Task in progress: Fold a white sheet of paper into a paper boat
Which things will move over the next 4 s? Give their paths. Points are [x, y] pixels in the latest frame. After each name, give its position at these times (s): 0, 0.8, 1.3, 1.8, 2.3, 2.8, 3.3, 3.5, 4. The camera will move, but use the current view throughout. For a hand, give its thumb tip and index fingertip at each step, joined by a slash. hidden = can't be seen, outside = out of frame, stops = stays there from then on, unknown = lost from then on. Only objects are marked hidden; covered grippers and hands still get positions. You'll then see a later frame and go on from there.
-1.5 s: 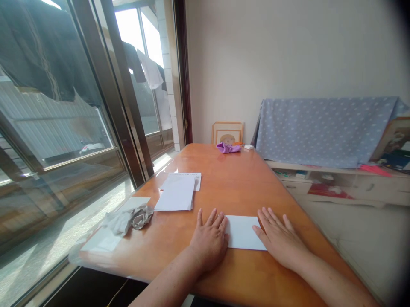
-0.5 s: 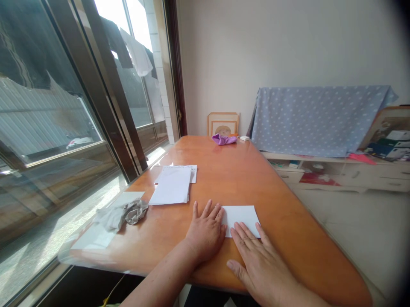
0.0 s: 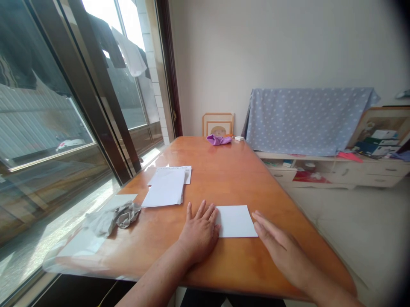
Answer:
left hand: [219, 227]/[219, 211] [215, 222]/[214, 207] [254, 229]/[244, 210] [231, 226]/[222, 208] [228, 226]/[218, 209] unknown
right hand: [255, 230]/[251, 216] [251, 196]/[244, 194] [253, 197]/[243, 195] [251, 196]/[243, 194] [253, 196]/[245, 195] [235, 193]/[227, 195] [250, 197]/[248, 198] [237, 206]/[232, 206] [243, 196]/[239, 199]

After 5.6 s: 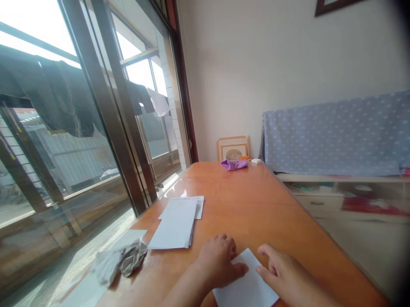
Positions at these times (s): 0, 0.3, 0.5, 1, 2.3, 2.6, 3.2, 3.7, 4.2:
folded white sheet of paper: [243, 283] [243, 282] [243, 291] [245, 295] [246, 279] [246, 276] [253, 277] [263, 261] [251, 259]
left hand: [246, 271]/[236, 258] [240, 274]/[235, 261] [239, 270]/[235, 260] [236, 265]/[239, 255] [241, 250]/[239, 260] [241, 248]/[239, 259] [238, 249]/[238, 258] [218, 232]/[221, 238] [234, 238]/[229, 242]
right hand: [260, 269]/[259, 261] [262, 284]/[253, 263] [260, 281]/[253, 259] [258, 265]/[259, 239] [260, 247]/[261, 254] [272, 231]/[274, 240] [261, 242]/[264, 253] [273, 236]/[276, 246] [260, 249]/[257, 249]

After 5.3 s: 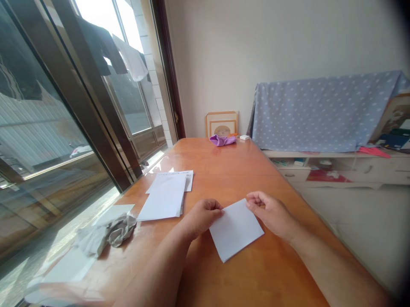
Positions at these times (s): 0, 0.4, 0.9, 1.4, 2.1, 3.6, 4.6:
folded white sheet of paper: [235, 229] [227, 207] [235, 216] [242, 223] stops
left hand: [224, 214]/[222, 215] [215, 204]/[212, 198] [216, 217]/[219, 211] [220, 233]/[229, 237] [227, 225]/[221, 232] [237, 239]/[239, 227] [238, 239]/[239, 228]
right hand: [249, 203]/[248, 201] [251, 220]/[235, 201] [255, 228]/[250, 231] [263, 237]/[259, 239] [248, 215]/[255, 221] [248, 215]/[258, 222] [249, 216]/[259, 223]

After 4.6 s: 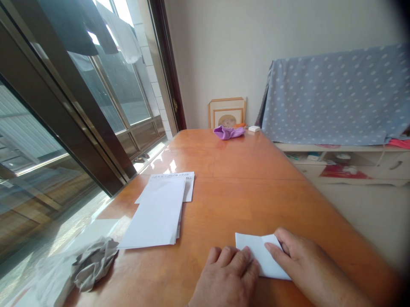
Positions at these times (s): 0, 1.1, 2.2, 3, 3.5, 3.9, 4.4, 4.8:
left hand: [259, 288]/[258, 266] [253, 266]/[269, 274] [245, 253]/[259, 253] [241, 260]/[260, 259] [242, 271]/[257, 260] [244, 273]/[254, 258] [240, 269]/[254, 259] [240, 270]/[258, 262]
right hand: [270, 244]/[285, 256] [298, 229]/[295, 233] [271, 259]/[265, 261] [271, 259]/[265, 263] [272, 263]/[267, 267] [274, 294]/[253, 284] outside/[269, 284] outside/[288, 288]

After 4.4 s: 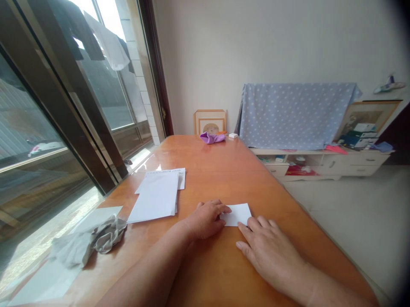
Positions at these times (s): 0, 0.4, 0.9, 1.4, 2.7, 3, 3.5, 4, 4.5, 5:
folded white sheet of paper: [234, 215] [234, 215] [236, 214] [234, 214] [241, 220] [244, 229] [252, 226] [247, 229] [235, 218] [239, 224]
left hand: [222, 221]/[231, 215] [222, 221]/[233, 217] [222, 222]/[233, 217] [223, 223]/[233, 217] [236, 210]/[235, 219] [237, 213]/[235, 221] [225, 206]/[222, 214] [236, 209]/[233, 219] [223, 197]/[220, 209] [229, 201]/[225, 213]
right hand: [241, 241]/[239, 227] [254, 242]/[250, 227] [248, 222]/[240, 209] [241, 210]/[237, 215] [245, 209]/[247, 217] [242, 216]/[249, 225] [249, 212]/[255, 220] [245, 215]/[251, 222] [252, 205]/[257, 216] [243, 207]/[248, 220]

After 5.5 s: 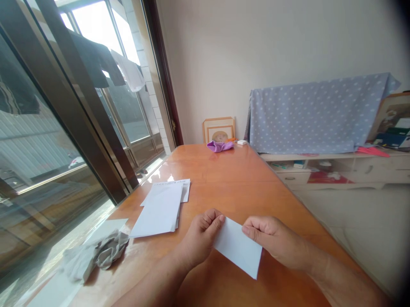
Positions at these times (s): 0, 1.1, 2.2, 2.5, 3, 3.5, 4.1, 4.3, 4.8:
folded white sheet of paper: [238, 246] [231, 226] [228, 240] [239, 247] [238, 247] [238, 249] [236, 254] stops
left hand: [224, 216]/[223, 230] [220, 212]/[217, 228] [227, 220]/[223, 229] [230, 220]/[225, 233] [212, 226]/[211, 232] [229, 247]/[235, 243] [226, 245]/[231, 240] [226, 246]/[230, 234] [225, 244]/[231, 232]
right hand: [245, 227]/[250, 243] [245, 216]/[245, 212] [235, 232]/[229, 218] [237, 233]/[233, 215] [249, 231]/[245, 226] [247, 229]/[247, 230] [244, 245]/[242, 250] [243, 246]/[243, 255] [242, 247]/[243, 256]

